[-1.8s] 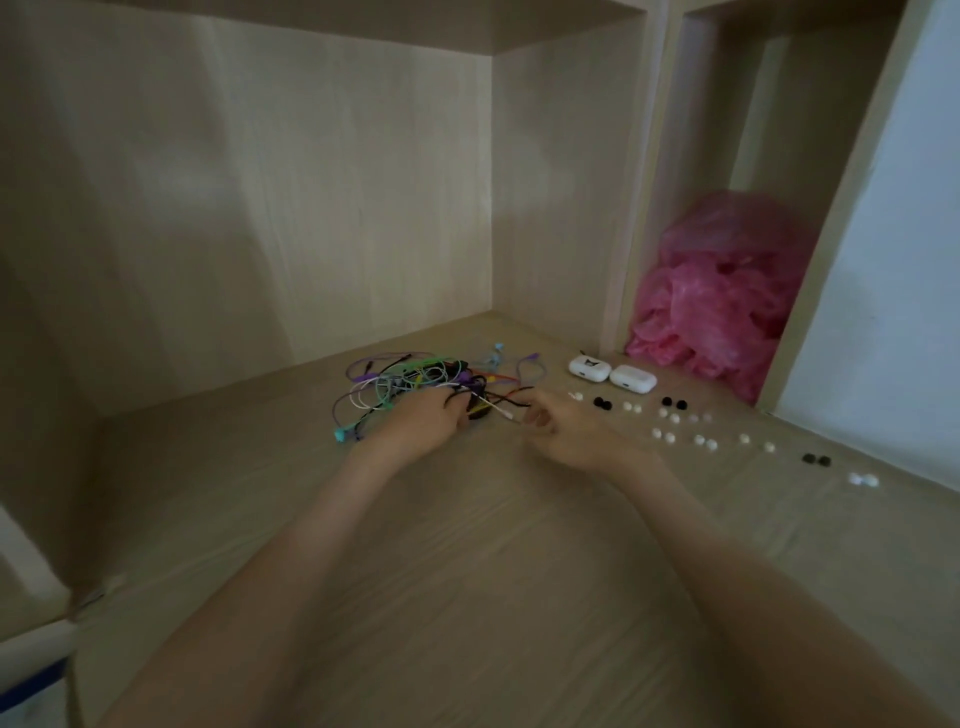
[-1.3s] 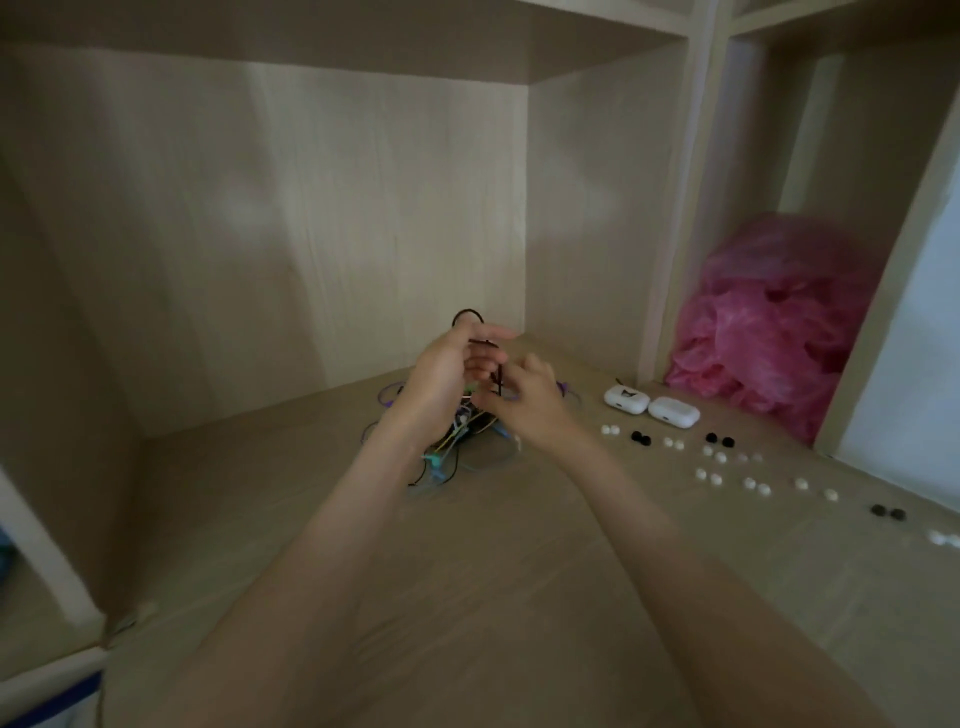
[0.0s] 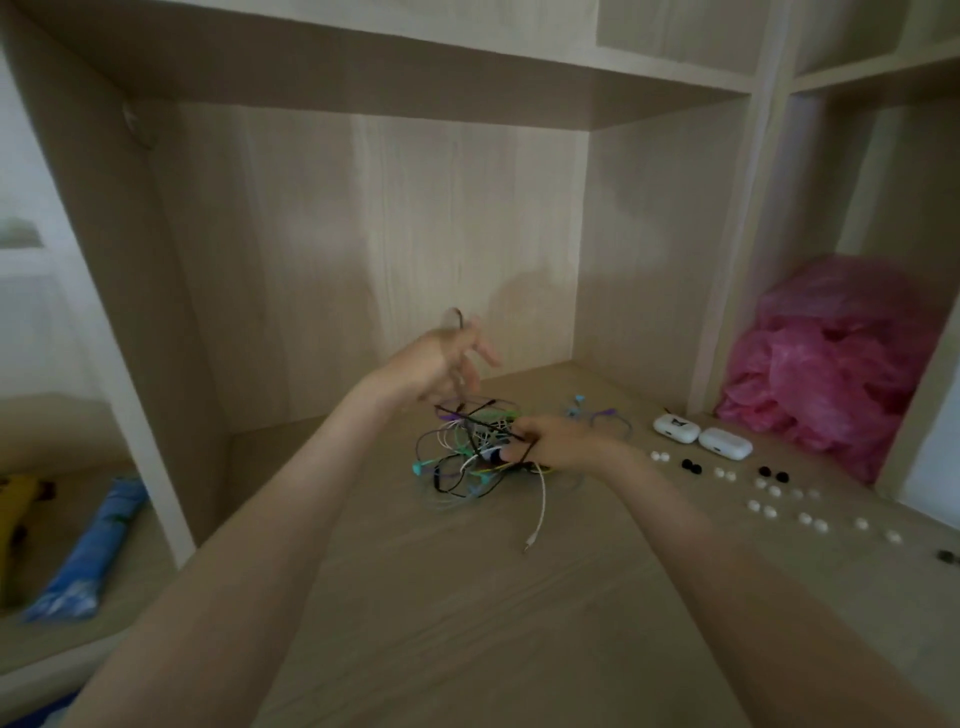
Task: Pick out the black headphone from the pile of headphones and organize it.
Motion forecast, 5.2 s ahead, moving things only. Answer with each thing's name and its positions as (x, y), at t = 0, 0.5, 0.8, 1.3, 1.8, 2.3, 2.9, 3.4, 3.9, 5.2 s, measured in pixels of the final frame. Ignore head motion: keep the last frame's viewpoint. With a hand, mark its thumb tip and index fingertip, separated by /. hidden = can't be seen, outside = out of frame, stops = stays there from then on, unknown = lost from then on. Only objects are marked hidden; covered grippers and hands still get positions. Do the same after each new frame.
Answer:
black wired earphones: (463, 402) (472, 502) (490, 491) (469, 430) (423, 448) (421, 440) (415, 433) (425, 428) (419, 400) (407, 345)
tangled bunch of colorful earphones: (483, 447) (487, 449) (493, 451) (500, 441) (511, 440) (497, 454) (514, 443) (520, 442) (508, 445) (501, 450)
left hand: (483, 314)/(500, 360) (535, 430)/(515, 465) (508, 449)/(492, 459) (470, 374)/(478, 388) (466, 410)/(446, 399) (450, 378)/(445, 381) (443, 412)/(397, 373) (441, 351)/(448, 362) (436, 358)/(444, 370) (398, 320)/(424, 323)
right hand: (494, 452)/(512, 462) (508, 436)/(502, 435) (517, 448)/(507, 442) (517, 435)/(521, 439) (569, 411)/(558, 419) (514, 400)/(506, 364) (470, 444)/(474, 460) (463, 411)/(467, 415) (485, 400)/(469, 409) (491, 361)/(473, 370)

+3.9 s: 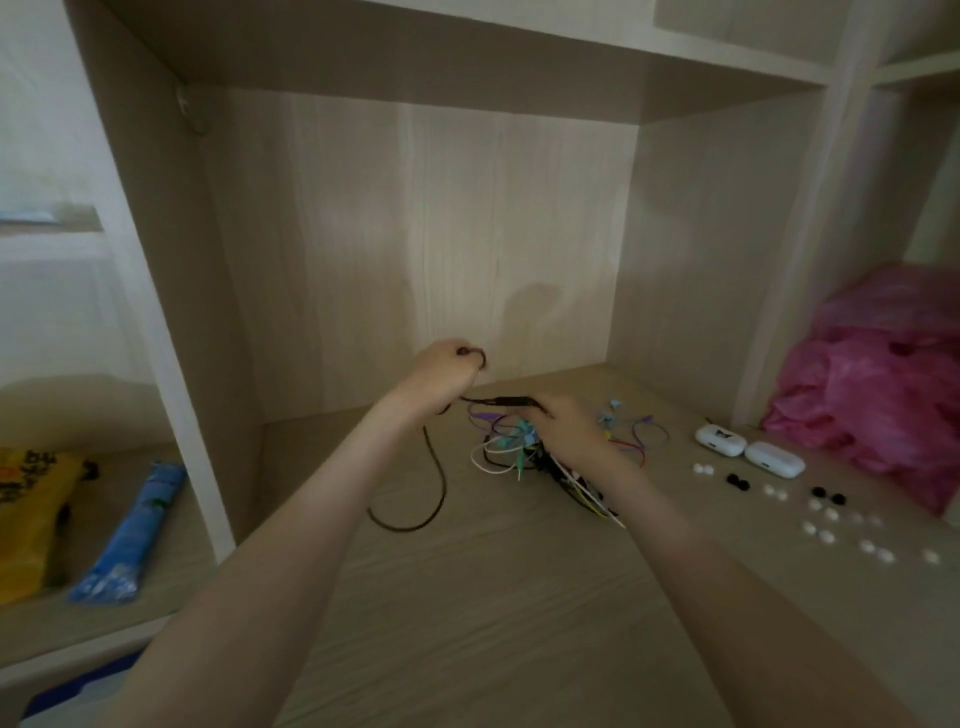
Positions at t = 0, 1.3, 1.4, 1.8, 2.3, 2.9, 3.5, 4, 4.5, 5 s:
black wired earphones: (458, 399) (449, 343) (447, 348) (486, 355) (467, 415) (479, 439) (540, 581) (539, 575) (542, 560) (561, 559)
tangled bunch of colorful earphones: (547, 450) (542, 456) (543, 451) (547, 464) (555, 462) (574, 461) (578, 479) (569, 469) (563, 463) (553, 471)
left hand: (478, 358)/(485, 370) (442, 317)/(468, 322) (439, 329)/(464, 334) (512, 323)/(520, 349) (481, 402)/(495, 413) (491, 457)/(505, 438) (599, 404)/(551, 380) (554, 385)/(560, 420) (585, 399)/(551, 420) (564, 370)/(573, 404)
right hand: (524, 402)/(507, 411) (534, 363)/(515, 371) (546, 341)/(522, 348) (496, 402)/(503, 371) (567, 405)/(566, 441) (604, 399)/(602, 406) (596, 442)/(585, 461) (608, 457)/(612, 467) (606, 422)/(597, 425) (581, 467)/(573, 460)

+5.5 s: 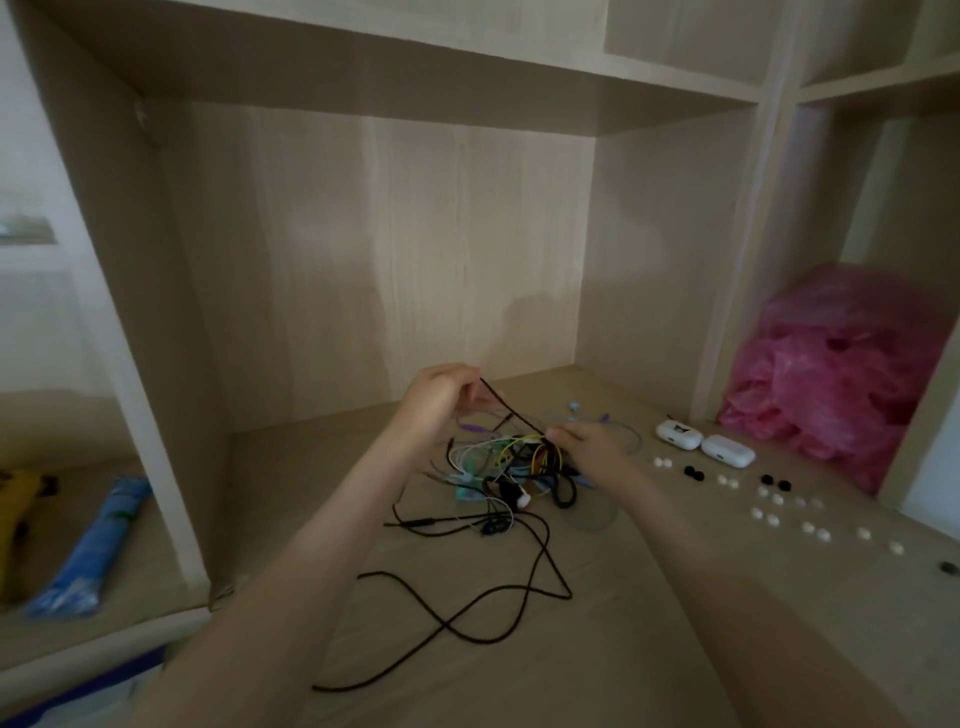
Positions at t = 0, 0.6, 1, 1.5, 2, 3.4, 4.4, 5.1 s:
black wired earphones: (495, 548) (489, 570) (487, 578) (498, 564) (474, 554) (484, 594) (703, 674) (669, 669)
left hand: (477, 373)/(470, 396) (506, 489)/(487, 488) (501, 498)/(492, 499) (528, 380)/(534, 400) (461, 391)/(460, 404) (493, 558)/(488, 561) (586, 594)/(593, 580) (625, 486)/(635, 474)
right hand: (544, 429)/(546, 454) (535, 445)/(539, 403) (542, 446)/(550, 440) (527, 444)/(539, 461) (529, 417)/(543, 418) (532, 577)/(537, 582) (759, 581)/(714, 562) (675, 619)/(629, 596)

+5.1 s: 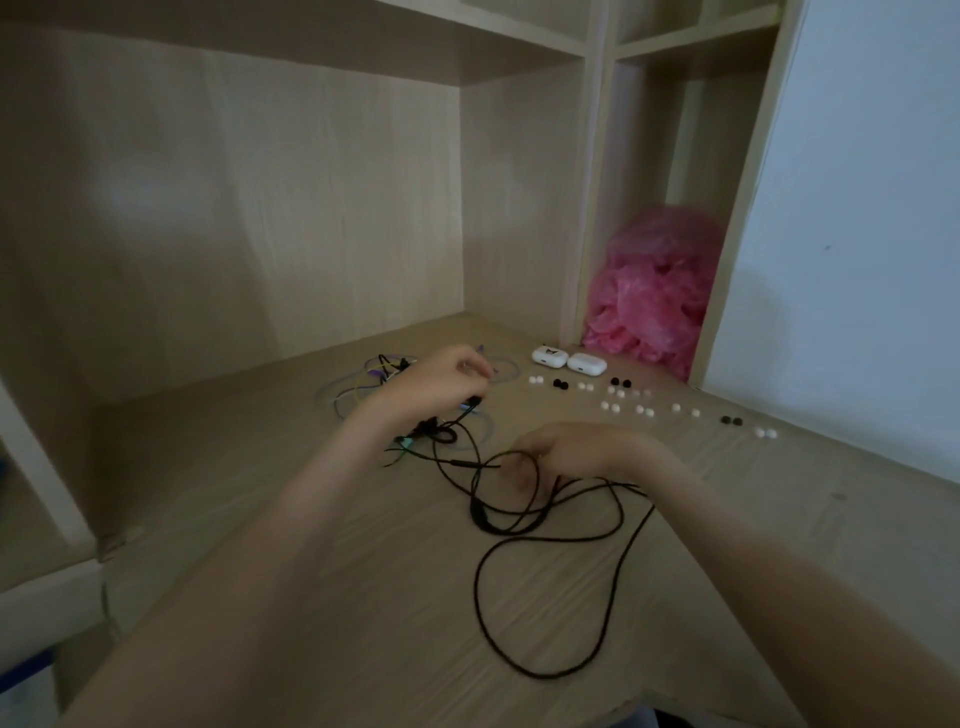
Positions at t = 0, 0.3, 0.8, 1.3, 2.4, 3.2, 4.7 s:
black wired earphones: (533, 518) (549, 496) (541, 498) (522, 504) (524, 489) (534, 480) (545, 471)
left hand: (491, 386)/(498, 376) (536, 365)/(540, 354) (530, 365)/(536, 381) (419, 438)/(439, 420) (393, 417)/(398, 421) (422, 427)/(445, 419) (431, 429)/(443, 408)
right hand: (537, 483)/(504, 476) (571, 410)/(553, 407) (509, 388)/(505, 377) (485, 415)/(500, 427) (497, 405)/(497, 419) (536, 392)/(522, 368) (548, 403)/(538, 402)

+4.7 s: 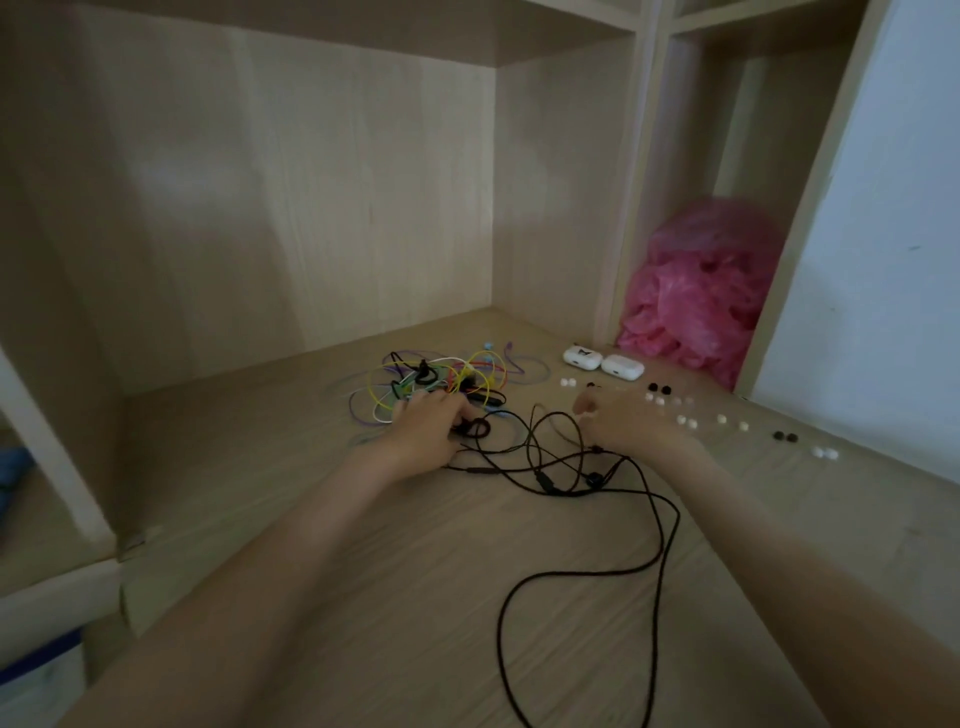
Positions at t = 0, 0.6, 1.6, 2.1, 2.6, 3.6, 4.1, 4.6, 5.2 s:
black wired earphones: (578, 483) (560, 494) (571, 474) (581, 476) (596, 490) (604, 492) (593, 490) (577, 482) (590, 482)
tangled bunch of colorful earphones: (438, 387) (432, 390) (428, 391) (420, 386) stops
left hand: (457, 433)/(470, 411) (422, 420)/(423, 434) (484, 430)/(486, 405) (451, 417)/(454, 420) (590, 417)/(584, 411) (567, 467)/(574, 452) (573, 427)/(568, 437) (564, 385)/(579, 374) (612, 378)/(619, 369)
right hand: (584, 411)/(571, 408) (460, 464)/(463, 466) (537, 382)/(539, 391) (576, 439)/(558, 449) (593, 444)/(557, 436) (600, 467)/(601, 457) (616, 431)/(610, 431) (609, 401)/(604, 393) (623, 365)/(612, 371)

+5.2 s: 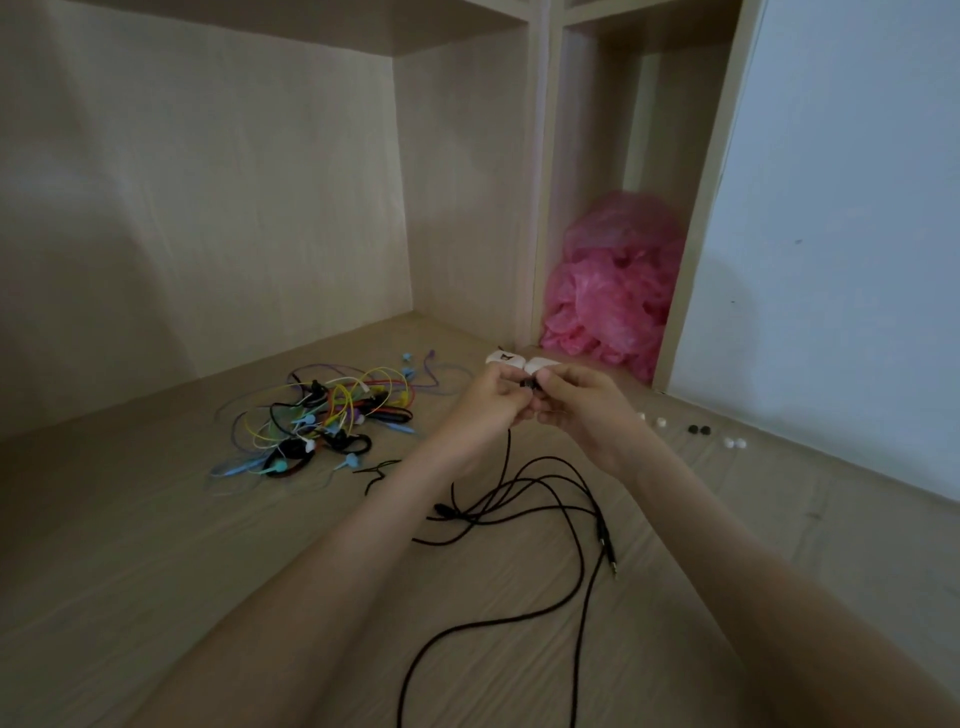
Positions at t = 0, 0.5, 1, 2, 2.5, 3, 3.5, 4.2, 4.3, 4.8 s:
black wired earphones: (510, 503) (511, 505) (518, 503) (504, 505) (506, 501) (496, 509) (486, 515) stops
small black ear tip: (521, 397) (521, 397) (521, 397) (521, 397) (510, 408) (495, 422) (495, 443) stops
left hand: (526, 390)/(532, 380) (528, 382)/(544, 382) (566, 387)/(571, 381) (495, 375)/(502, 374) (499, 383)/(502, 381) (487, 427)/(494, 416) (481, 444)/(494, 436) (486, 445)/(501, 444) stops
right hand: (537, 375)/(525, 382) (545, 391)/(539, 388) (571, 382)/(564, 389) (539, 388)/(522, 379) (522, 383)/(523, 366) (495, 422)/(483, 418) (496, 438)/(482, 442) stops

